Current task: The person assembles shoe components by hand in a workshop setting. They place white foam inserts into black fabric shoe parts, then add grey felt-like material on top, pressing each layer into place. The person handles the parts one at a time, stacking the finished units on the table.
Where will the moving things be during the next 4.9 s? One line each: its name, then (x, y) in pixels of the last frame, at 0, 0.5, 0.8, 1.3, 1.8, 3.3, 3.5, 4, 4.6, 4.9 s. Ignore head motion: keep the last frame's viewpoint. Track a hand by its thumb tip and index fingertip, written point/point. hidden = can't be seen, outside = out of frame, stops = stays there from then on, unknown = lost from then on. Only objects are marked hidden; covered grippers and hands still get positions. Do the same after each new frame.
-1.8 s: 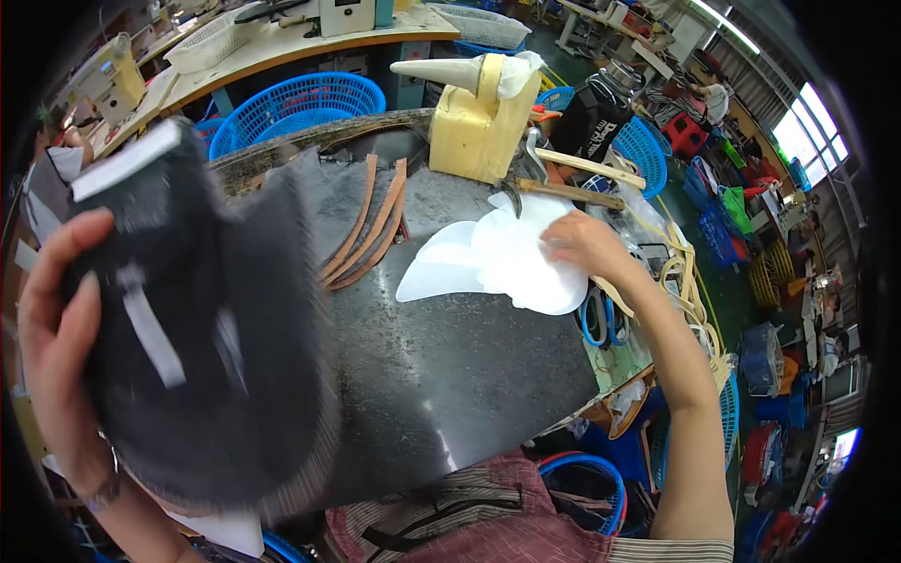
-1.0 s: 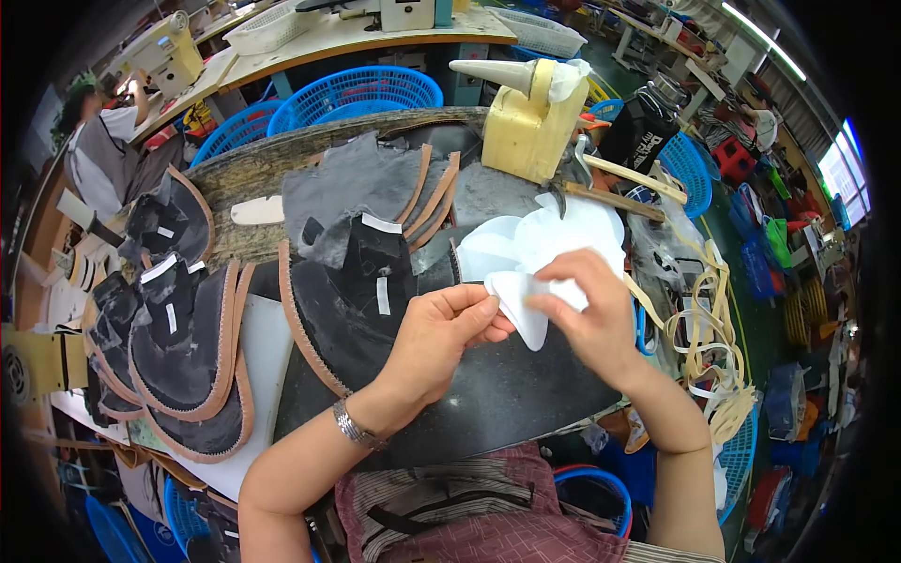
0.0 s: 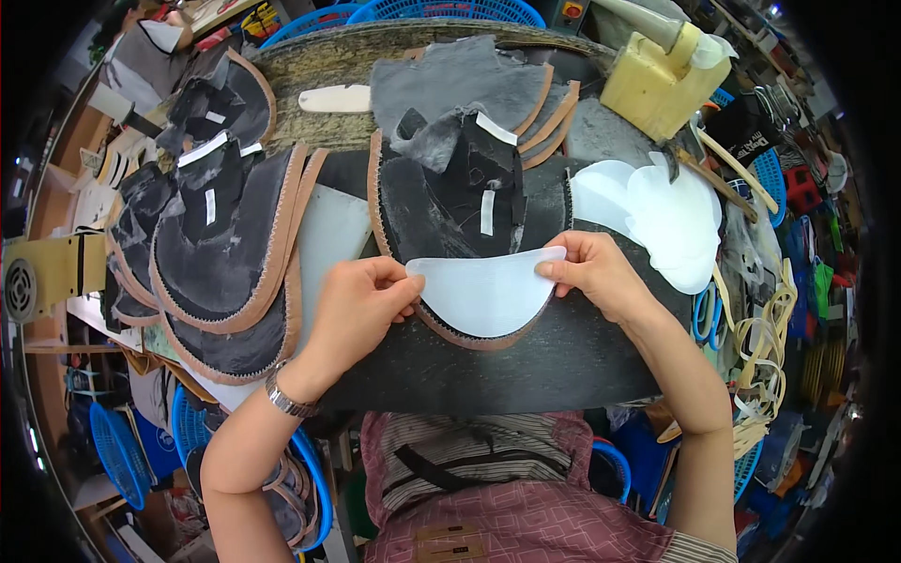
black shoe upper with grey fur lining: (472, 225) (472, 225) (476, 231) (492, 323) (496, 300) (491, 381) (491, 374) (490, 364) (442, 86) (446, 112)
black shoe upper with grey fur lining: (222, 232) (222, 232) (222, 232) (222, 232) (222, 232) (222, 232) (222, 232) (222, 232) (224, 235) (194, 255)
white crescent foam insert: (484, 294) (473, 301) (481, 297) (490, 414) (477, 425) hidden hidden hidden hidden hidden
left hand: (419, 279)/(414, 292) (397, 282)/(390, 281) (451, 159)/(429, 122) (465, 348)/(482, 307) (456, 331)/(456, 283) (491, 314)/(506, 277) (517, 357)/(515, 296) (536, 384)/(542, 310) (200, 159)/(195, 155) (90, 231)/(84, 204)
right hand: (540, 266)/(539, 264) (534, 285)/(541, 254) (516, 180)/(531, 172) (580, 318)/(550, 297) (533, 328)/(523, 301) (552, 432)/(531, 413) (547, 412)/(532, 392) (589, 352)/(581, 338) (492, 178)/(467, 136) (628, 203)/(638, 171)

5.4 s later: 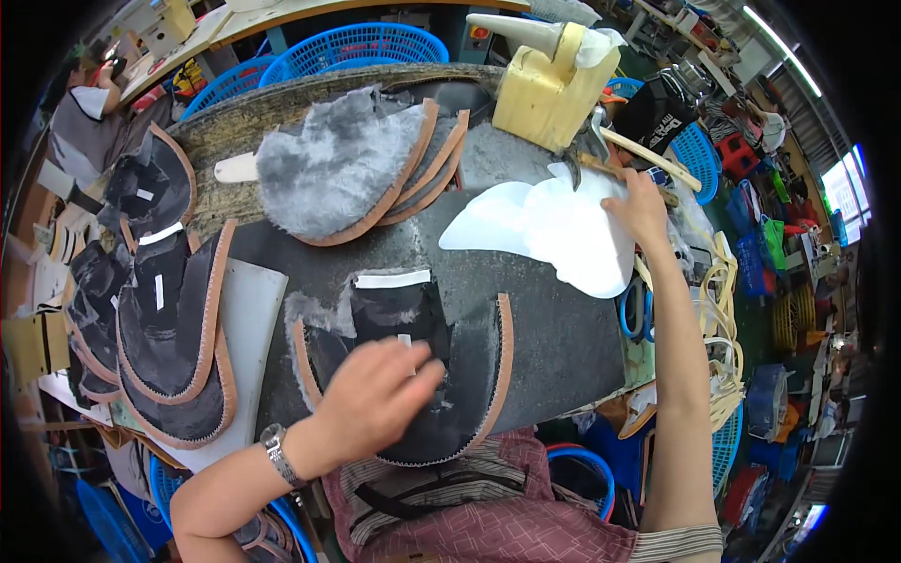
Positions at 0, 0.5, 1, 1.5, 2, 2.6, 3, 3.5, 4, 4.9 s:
black shoe upper with grey fur lining: (405, 363) (401, 370) (391, 369) (391, 369) (400, 387) (438, 375) (417, 417) (425, 421) (420, 409) (429, 394)
white crescent foam insert: (598, 239) (604, 256) (424, 432) (416, 432) (419, 455) (428, 472) hidden hidden hidden hidden
left hand: (421, 398)/(436, 365) (420, 413)/(418, 367) (378, 425)/(375, 370) (352, 365)/(334, 304) (364, 389)/(374, 353) (371, 348)/(353, 301) (380, 357)/(394, 330) (394, 374)/(410, 350) (406, 340)/(401, 320) (460, 404)/(464, 349)
right hand: (606, 206)/(620, 183) (645, 241)/(654, 240) (478, 417)/(476, 387) (472, 337)/(483, 310) (475, 377)/(452, 369) (446, 353)/(423, 323) (450, 350)/(438, 335) (475, 368)/(449, 346) (494, 399)/(471, 357) (496, 452)/(482, 405)

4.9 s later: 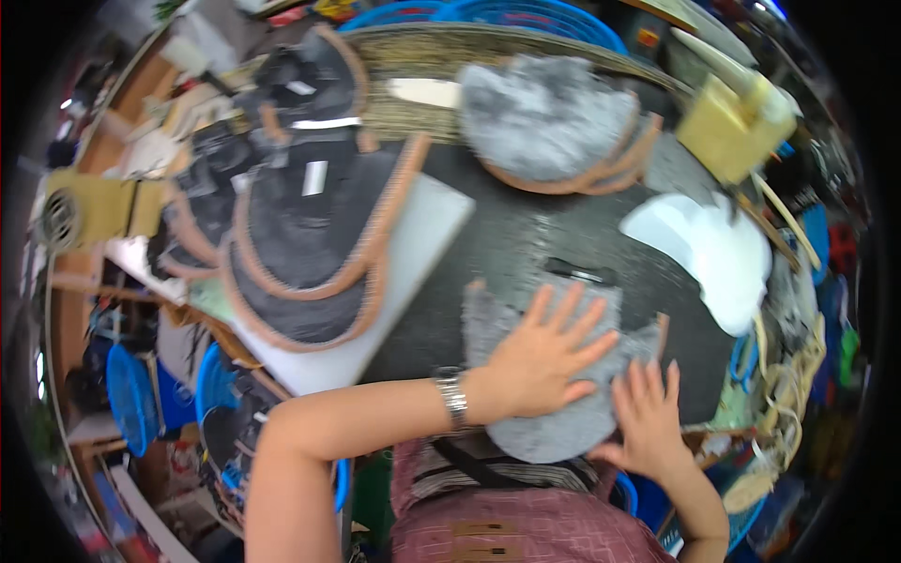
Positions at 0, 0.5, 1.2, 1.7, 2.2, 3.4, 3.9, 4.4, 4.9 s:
black shoe upper with grey fur lining: (560, 366) (533, 99) (543, 114) stops
black shoe upper with grey fur lining: (321, 208) (310, 206) (570, 335) (553, 329) (561, 336) (561, 336) (561, 336) (561, 336) (561, 324)
white crescent foam insert: hidden hidden hidden (721, 277) (728, 269) (772, 247) (692, 342) (549, 395) (546, 393)
white crescent foam insert: hidden hidden hidden hidden hidden (725, 253) (707, 248) (691, 243) (691, 243)
left hand: (587, 385)/(611, 334) (305, 131)/(291, 123) (560, 336)/(601, 301) (532, 423)/(569, 391) (697, 351)/(714, 328) (713, 243)/(711, 244) (683, 297)/(684, 277) (503, 372)/(517, 318) (540, 262)/(532, 215)
right hand: (590, 443)/(599, 393) (561, 195)/(547, 145) (741, 253)/(753, 244) (746, 283)/(734, 244) (749, 289)/(744, 280) (796, 275)/(792, 270) (718, 350)/(736, 312) (603, 380)/(605, 375) (600, 286)/(616, 284)

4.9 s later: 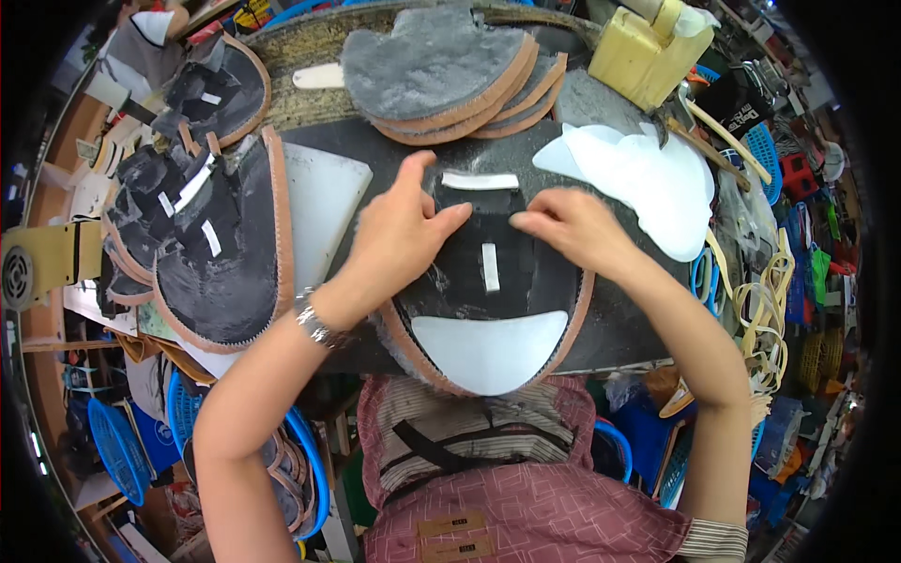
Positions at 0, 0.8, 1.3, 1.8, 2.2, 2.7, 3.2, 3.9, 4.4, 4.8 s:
black shoe upper with grey fur lining: (486, 274) (527, 257) (491, 333) (489, 342) (493, 335) (498, 351) (506, 337) (434, 65) stops
black shoe upper with grey fur lining: (222, 251) (222, 251) (222, 251) (222, 251) (222, 251) (222, 251) (222, 251) (234, 261) (474, 286) (474, 286)
white crescent foam insert: (489, 350) (518, 379) hidden hidden hidden hidden hidden hidden hidden hidden
left hand: (448, 214)/(432, 169) (460, 289)/(473, 264) (447, 259)/(448, 242) (450, 275)/(458, 250) (442, 277)/(450, 259) (487, 292)/(517, 247) (520, 354)/(536, 296) (171, 243)/(156, 228) (532, 189)/(537, 128) (606, 182)/(614, 172)
right hand: (521, 229)/(541, 225) (557, 269)/(563, 233) (521, 257)/(501, 226) (519, 274)/(507, 253) (563, 313)/(528, 259) (578, 378)/(554, 367) (542, 422)/(523, 401) (558, 154)/(558, 122) (605, 161)/(613, 151) (625, 143)/(623, 148)

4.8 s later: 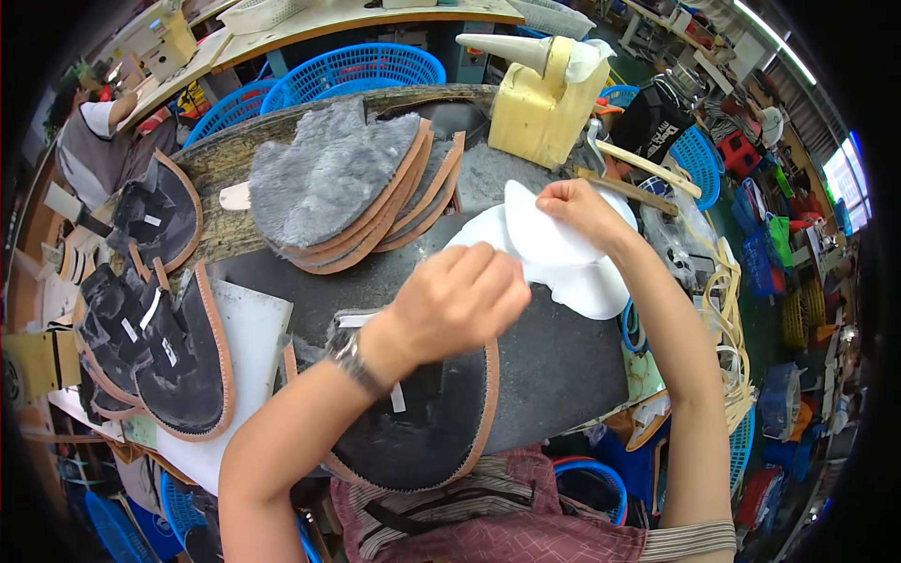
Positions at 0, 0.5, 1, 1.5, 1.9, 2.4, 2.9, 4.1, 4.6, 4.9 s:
black shoe upper with grey fur lining: (408, 401) (408, 401) (408, 401) (408, 401) (408, 401) (394, 406) (405, 395) (419, 429) stops
white crescent foam insert: (546, 232) (426, 448) (421, 440) (426, 455) (422, 458) (408, 463) (415, 477) hidden hidden hidden
left hand: (498, 284)/(502, 275) (358, 439)/(352, 428) (350, 430)/(343, 397) (355, 444)/(347, 405) (352, 452)/(353, 404) (353, 356)/(354, 317) (369, 397)/(369, 375) (380, 381)/(389, 350) (390, 387)/(410, 357) (402, 388)/(431, 359)
right hand: (537, 210)/(537, 214) (471, 415)/(461, 412) (462, 402)/(468, 401) (463, 420)/(469, 416) (473, 414)/(471, 392) (441, 325)/(431, 331) (439, 369)/(409, 333) (462, 362)/(445, 346) (471, 386)/(448, 359) (504, 411)/(466, 368)

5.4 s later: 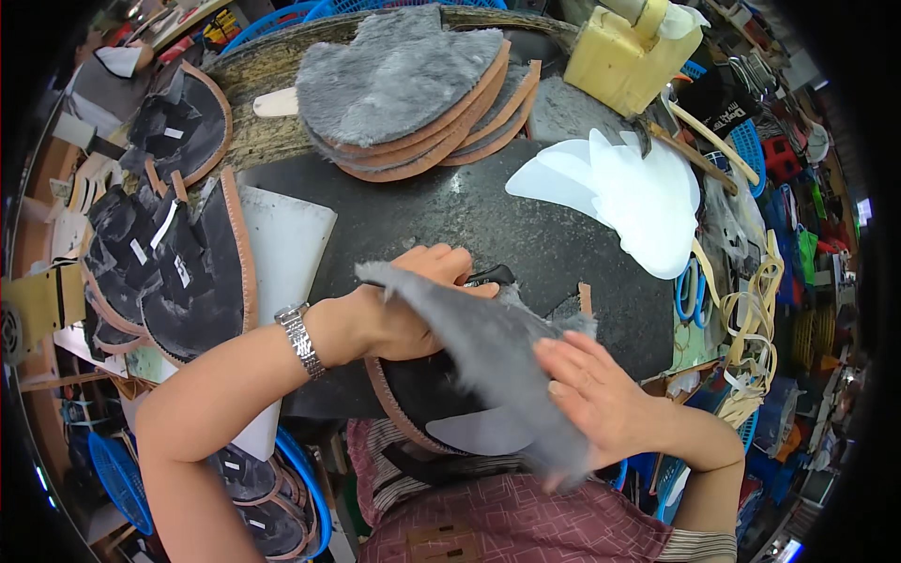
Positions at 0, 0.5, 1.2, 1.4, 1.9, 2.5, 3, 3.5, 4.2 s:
black shoe upper with grey fur lining: (479, 359) (487, 381) (492, 367) (489, 368) (491, 359) (490, 354) (490, 352) (490, 356) (499, 366)
left hand: (459, 327)/(492, 292) (413, 332)/(467, 310) (535, 414)/(522, 345) (539, 394)/(520, 321) (531, 375)/(525, 302) (533, 383)/(496, 281) (531, 383)/(490, 279) (536, 383)/(491, 279) (457, 318)/(468, 279)
right hand: (548, 447)/(534, 376) (585, 396)/(548, 397) (578, 390)/(548, 382) (575, 392)/(549, 377) (567, 403)/(559, 367) (545, 290)/(525, 273) (541, 287)/(517, 266) (544, 296)/(527, 283) (556, 407)/(545, 404)

